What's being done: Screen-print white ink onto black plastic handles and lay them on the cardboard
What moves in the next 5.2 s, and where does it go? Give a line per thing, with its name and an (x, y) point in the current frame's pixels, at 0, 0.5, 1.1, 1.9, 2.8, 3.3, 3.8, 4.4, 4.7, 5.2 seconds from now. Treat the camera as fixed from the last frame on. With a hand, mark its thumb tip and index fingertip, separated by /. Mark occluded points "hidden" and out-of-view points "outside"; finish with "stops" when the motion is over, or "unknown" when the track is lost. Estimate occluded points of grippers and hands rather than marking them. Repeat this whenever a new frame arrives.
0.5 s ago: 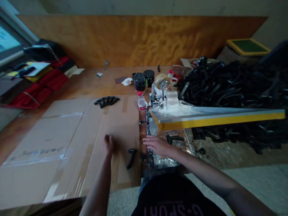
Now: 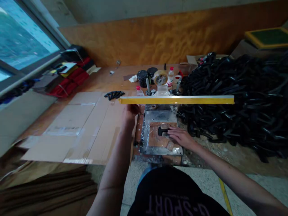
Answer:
black plastic handle: (164, 131) hidden hidden hidden hidden (162, 130) (119, 141) (119, 143) stops
black plastic handle: hidden hidden hidden hidden hidden hidden (191, 126) (163, 132) hidden hidden
yellow-edged printing screen: (175, 100) (167, 126) (164, 132) hidden (167, 126) (173, 100) (173, 100) (174, 98) (164, 132) (162, 132)
ink-covered squeegee: (163, 97) (163, 97) (163, 97) (166, 138) (162, 101) (162, 101) (162, 101) (162, 101) (162, 101) (163, 133)
left hand: (128, 101)/(137, 102) (134, 120)/(141, 122) (143, 134)/(143, 129) unknown

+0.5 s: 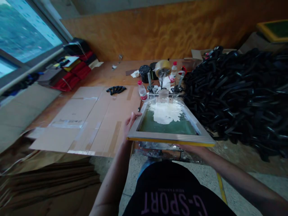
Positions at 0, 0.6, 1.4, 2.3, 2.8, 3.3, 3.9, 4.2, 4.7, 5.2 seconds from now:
black plastic handle: hidden hidden hidden hidden (162, 125) (120, 134) (120, 135) stops
black plastic handle: hidden hidden hidden hidden hidden (192, 123) (163, 127) hidden hidden hidden
yellow-edged printing screen: (167, 121) (165, 127) hidden (167, 121) (174, 93) (174, 93) (176, 91) (164, 126) stops
ink-covered squeegee: (164, 96) (164, 96) (166, 133) (163, 96) (163, 96) (163, 96) (163, 96) (163, 96) (163, 128) (165, 131)
left hand: (134, 113)/(142, 116) (143, 128)/(143, 123) unknown

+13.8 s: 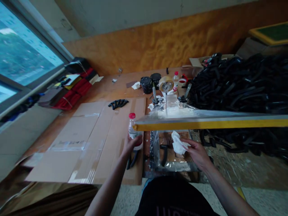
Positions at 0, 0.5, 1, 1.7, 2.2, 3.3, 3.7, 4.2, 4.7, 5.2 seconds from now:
black plastic handle: (164, 155) (164, 155) (164, 155) (159, 162) (160, 159) (164, 154) (166, 151) (182, 150) (180, 157) hidden
yellow-edged printing screen: (200, 120) (200, 120) (200, 120) (200, 120) (200, 120) (200, 120) (200, 120) (200, 120) (220, 133) (187, 154)
crumpled white tissue: (179, 144) (181, 144) (183, 145) (160, 153) (155, 147) (168, 141) (182, 141) (204, 141) (181, 148) hidden
clear bottle with red cap: (134, 130) (146, 102) (145, 106) stops
left hand: (142, 139)/(138, 134) (150, 106)/(147, 103) unknown
right hand: (182, 147)/(180, 140) (187, 149)/(187, 145) (183, 143)/(182, 141) (162, 155)/(161, 156) (159, 149)/(159, 150) (166, 140)/(170, 138) (183, 139)/(183, 136) (207, 140)/(205, 136) (183, 151)/(179, 147) (183, 118)/(181, 107)

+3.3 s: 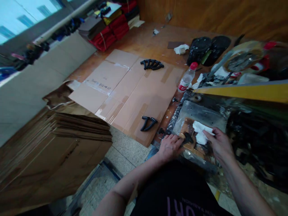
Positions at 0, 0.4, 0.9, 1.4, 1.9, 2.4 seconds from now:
black plastic handle: (185, 140) (191, 140) (212, 150) (213, 158) hidden hidden
yellow-edged printing screen: (245, 93) (245, 93) (245, 93) (257, 103) (208, 141) (210, 144)
ink-covered squeegee: (250, 88) (250, 88) (250, 88) (250, 88) (250, 88) (231, 133)
crumpled white tissue: (202, 132) (226, 143) (262, 161) (221, 149) hidden hidden
left hand: (185, 150)/(184, 140) (188, 147)/(190, 141) (210, 156)/(210, 151) unknown
right hand: (201, 131)/(204, 130) (233, 143)/(231, 139) (271, 163)/(265, 156) (222, 154)/(217, 147) (259, 119)/(268, 103) (227, 139)/(232, 136)

